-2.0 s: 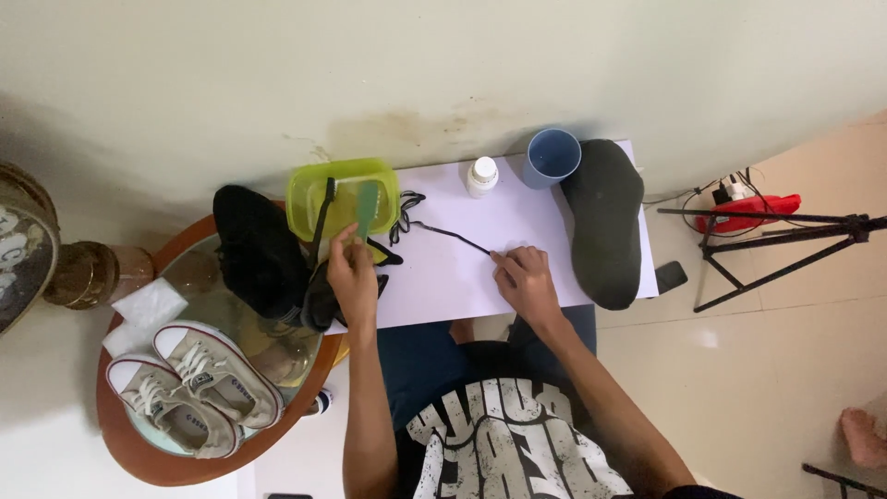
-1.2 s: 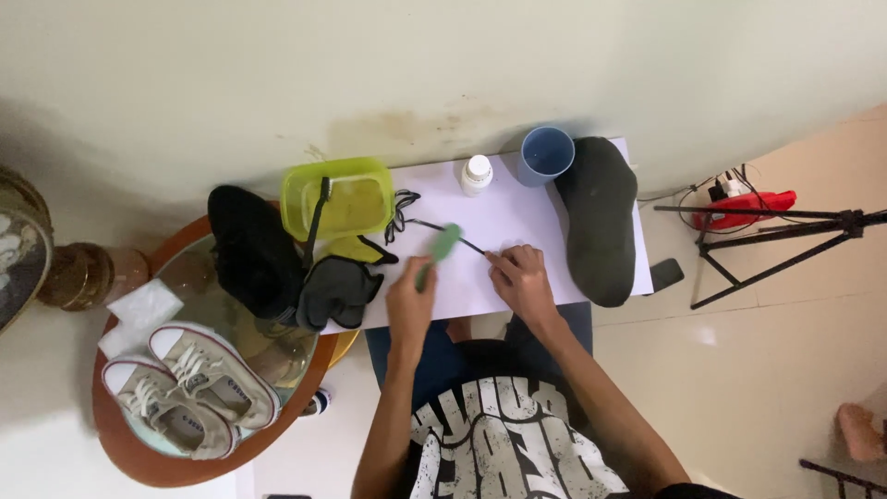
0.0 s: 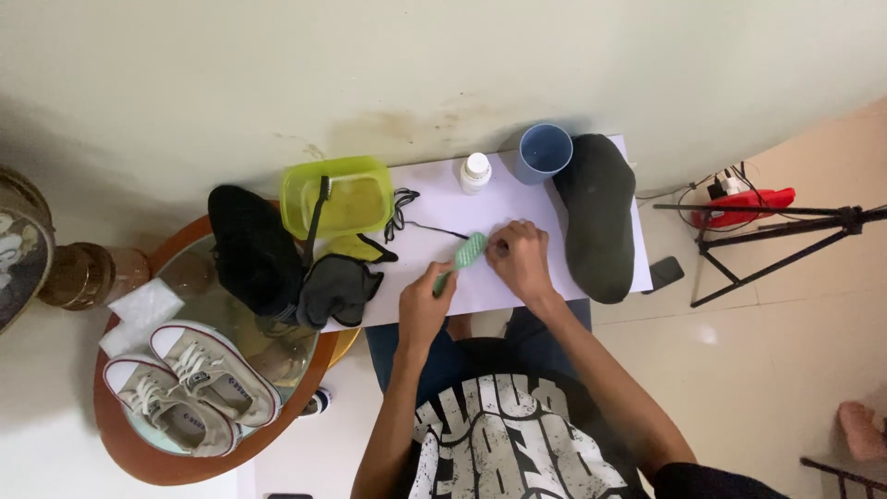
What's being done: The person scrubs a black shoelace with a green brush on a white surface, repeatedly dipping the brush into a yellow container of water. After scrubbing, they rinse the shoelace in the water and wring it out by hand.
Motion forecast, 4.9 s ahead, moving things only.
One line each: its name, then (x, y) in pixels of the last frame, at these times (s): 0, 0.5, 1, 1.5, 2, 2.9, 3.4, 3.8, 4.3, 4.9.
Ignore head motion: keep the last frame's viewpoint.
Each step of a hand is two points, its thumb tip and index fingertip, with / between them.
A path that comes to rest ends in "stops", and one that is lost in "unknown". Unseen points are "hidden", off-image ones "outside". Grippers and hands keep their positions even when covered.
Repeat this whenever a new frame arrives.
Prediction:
green scrub brush: (462, 259) (421, 237) (435, 243) (425, 237) (403, 230) (360, 218) (364, 216) (364, 210) (439, 260) (463, 281)
black shoelace: (414, 223) (406, 217) (413, 221) (413, 218) (429, 226) (418, 217) (412, 239) (410, 251) (415, 243) (413, 239)
left hand: (455, 276)/(455, 271) (418, 256)/(418, 251) (431, 262)/(430, 260) (420, 253)/(419, 248) (402, 245)/(399, 243) (345, 236)/(350, 223) (354, 231)/(355, 221) (359, 224)/(358, 220) (439, 281)/(430, 267) (459, 305)/(456, 294)
right hand: (489, 246)/(493, 244) (488, 247)/(495, 235) (488, 242)/(495, 240) (507, 254)/(500, 246) (521, 252)/(518, 248) (439, 242)/(441, 228) (449, 278)/(448, 268) (464, 294)/(459, 291) (480, 286)/(481, 279) (482, 278)/(489, 281)

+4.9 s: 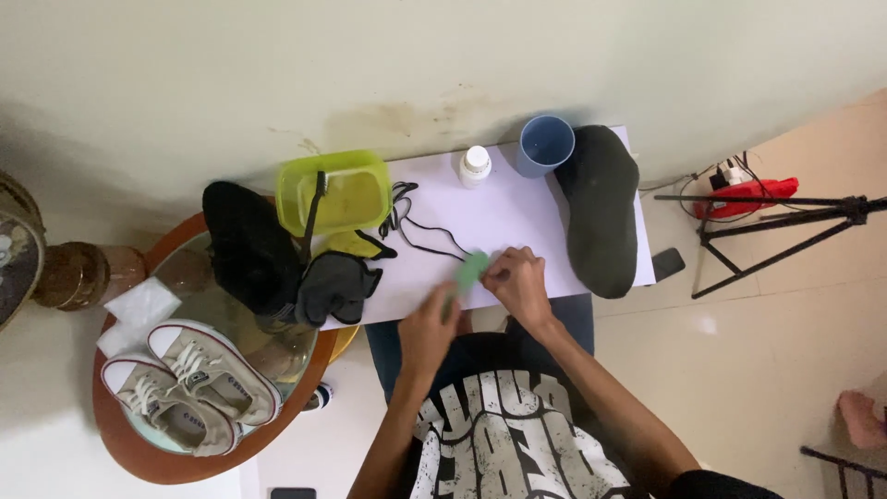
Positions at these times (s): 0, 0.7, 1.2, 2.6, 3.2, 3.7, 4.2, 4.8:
green scrub brush: (464, 279) (478, 280) (436, 252) (418, 243) (426, 246) (446, 254) (467, 261) (421, 230)
black shoelace: (413, 236) (414, 234) (416, 230) (445, 235) (449, 239) (430, 230) (437, 230) (447, 235)
left hand: (460, 303)/(457, 291) (470, 301)/(466, 295) (432, 276)/(428, 272) (413, 264)/(411, 267) (421, 270)/(419, 265) (444, 281)/(437, 271) (458, 287)/(454, 270) (414, 252)/(413, 241)
right hand: (483, 275)/(490, 278) (499, 276)/(506, 280) (513, 269)/(521, 277) (511, 273)/(519, 275) (507, 273)/(516, 274) (509, 272)/(515, 274) (511, 265)/(518, 271) (517, 265)/(520, 274)

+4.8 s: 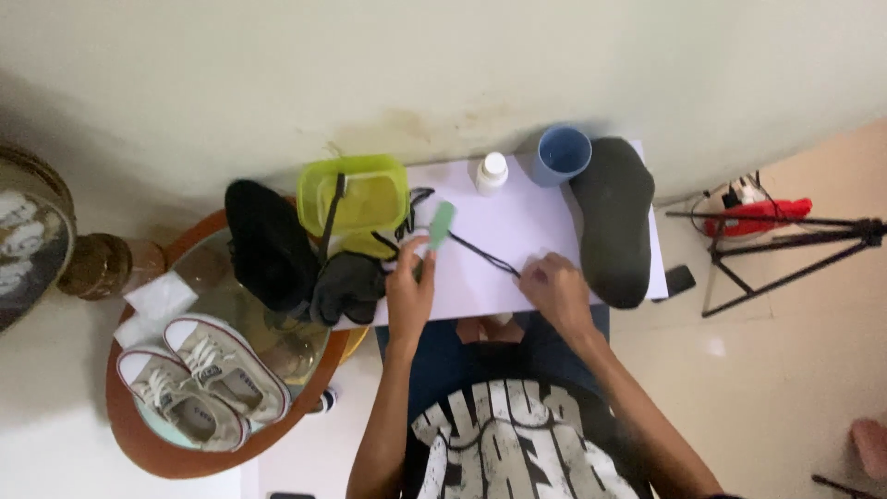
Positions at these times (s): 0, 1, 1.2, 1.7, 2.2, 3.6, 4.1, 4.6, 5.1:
green scrub brush: (437, 234) (357, 212) (357, 210) (353, 200) (370, 208) (462, 189) stops
black shoelace: (460, 241) (421, 219) (421, 223) (422, 228) (427, 230) (480, 267) (436, 232) (409, 242) (389, 219)
left hand: (429, 256)/(428, 245) (359, 225)/(330, 209) (355, 231)/(327, 212) (344, 243)/(325, 220) (359, 243)/(347, 227) (469, 229)/(466, 206) (464, 256)/(466, 254) (374, 211)/(402, 202) (395, 218)/(415, 216)
right hand: (529, 271)/(532, 281) (467, 237)/(469, 240) (466, 240)/(467, 244) (464, 253)/(466, 256) (467, 256)/(467, 257) (500, 273)/(497, 277) (439, 214)/(437, 217) (427, 263)/(418, 271) (405, 225)/(397, 225)

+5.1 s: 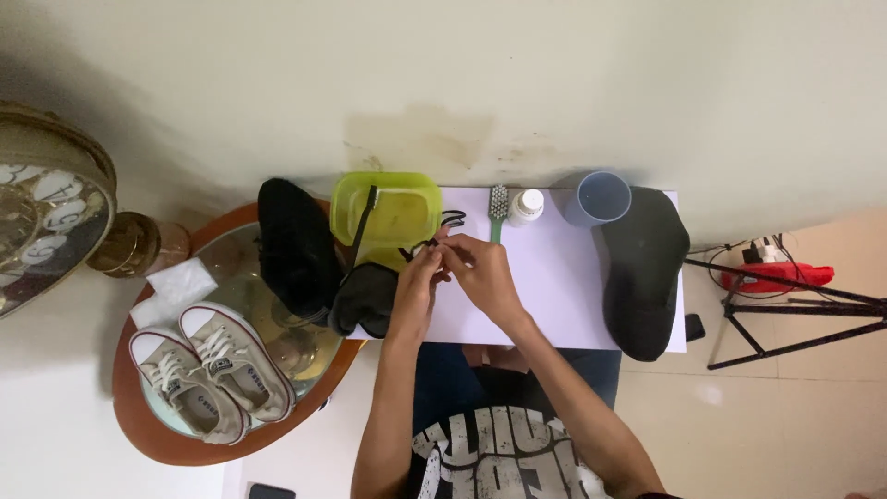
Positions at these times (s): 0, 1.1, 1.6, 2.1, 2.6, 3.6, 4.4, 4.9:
black shoelace: (430, 244) (419, 240) (421, 240) (422, 242) (410, 230) (426, 252) (422, 234) (418, 236)
left hand: (439, 246)/(456, 245) (427, 247)/(442, 238) (431, 244)/(442, 248) (424, 241)/(428, 247) (414, 233)/(425, 240) (392, 203)/(402, 214) (386, 210)/(404, 221) (386, 201)/(399, 208)
right hand: (443, 251)/(435, 250) (436, 253)/(430, 248) (434, 249)/(427, 252) (434, 258)/(430, 269) (428, 246)/(426, 264) (447, 290)/(446, 314) (448, 219)/(434, 232) (434, 255)/(435, 267)

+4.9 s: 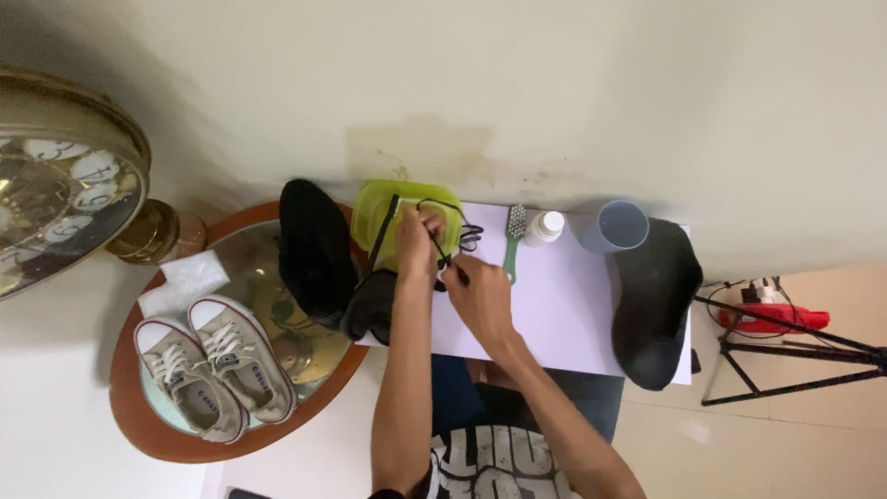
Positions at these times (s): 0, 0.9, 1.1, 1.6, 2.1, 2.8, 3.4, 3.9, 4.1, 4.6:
black shoelace: (441, 247) (446, 268) (437, 276) (463, 226) (442, 213) (437, 245) (457, 222) (454, 218) (448, 227) (437, 267)
left hand: (412, 210)/(424, 218) (417, 210)/(420, 208) (401, 200)/(409, 207) (405, 201)/(422, 212) (418, 199)/(439, 212) (406, 200)/(424, 207) (418, 201)/(443, 217) (424, 207)/(443, 219) (415, 199)/(435, 212) (407, 202)/(427, 213)
right hand: (456, 267)/(456, 278) (494, 370)/(498, 391) (492, 407)/(505, 424) (517, 264)/(510, 292) (453, 229)/(445, 230) (457, 268)/(446, 284) (461, 225)/(437, 222) (456, 230)/(448, 230) (453, 236)/(448, 238) (454, 301)/(449, 316)

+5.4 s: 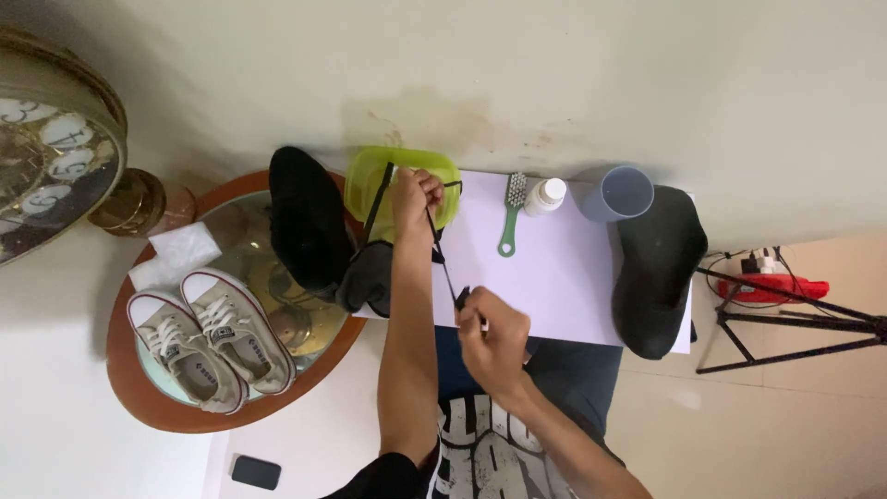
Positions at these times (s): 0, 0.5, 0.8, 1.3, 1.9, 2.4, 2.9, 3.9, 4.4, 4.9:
black shoelace: (442, 256) (437, 174) (441, 172) (434, 161) (457, 167) (441, 198) (439, 221) (452, 204) (446, 193) (450, 194)
left hand: (410, 170)/(418, 182) (410, 172)/(429, 189) (411, 174)/(433, 194) (427, 177)/(452, 188) (424, 177)/(441, 195) (415, 176)/(436, 191) (415, 175)/(438, 193) (418, 177)/(432, 188) (432, 177)/(450, 185) (428, 179)/(446, 178)
right hand: (469, 301)/(460, 328) (452, 178)/(444, 194) (466, 177)/(455, 193) (430, 175)/(431, 181) (451, 173)/(458, 189) (440, 208)/(444, 235) (445, 226)/(442, 253) (469, 211)/(469, 227) (463, 172)/(454, 193) (438, 186)/(443, 188)

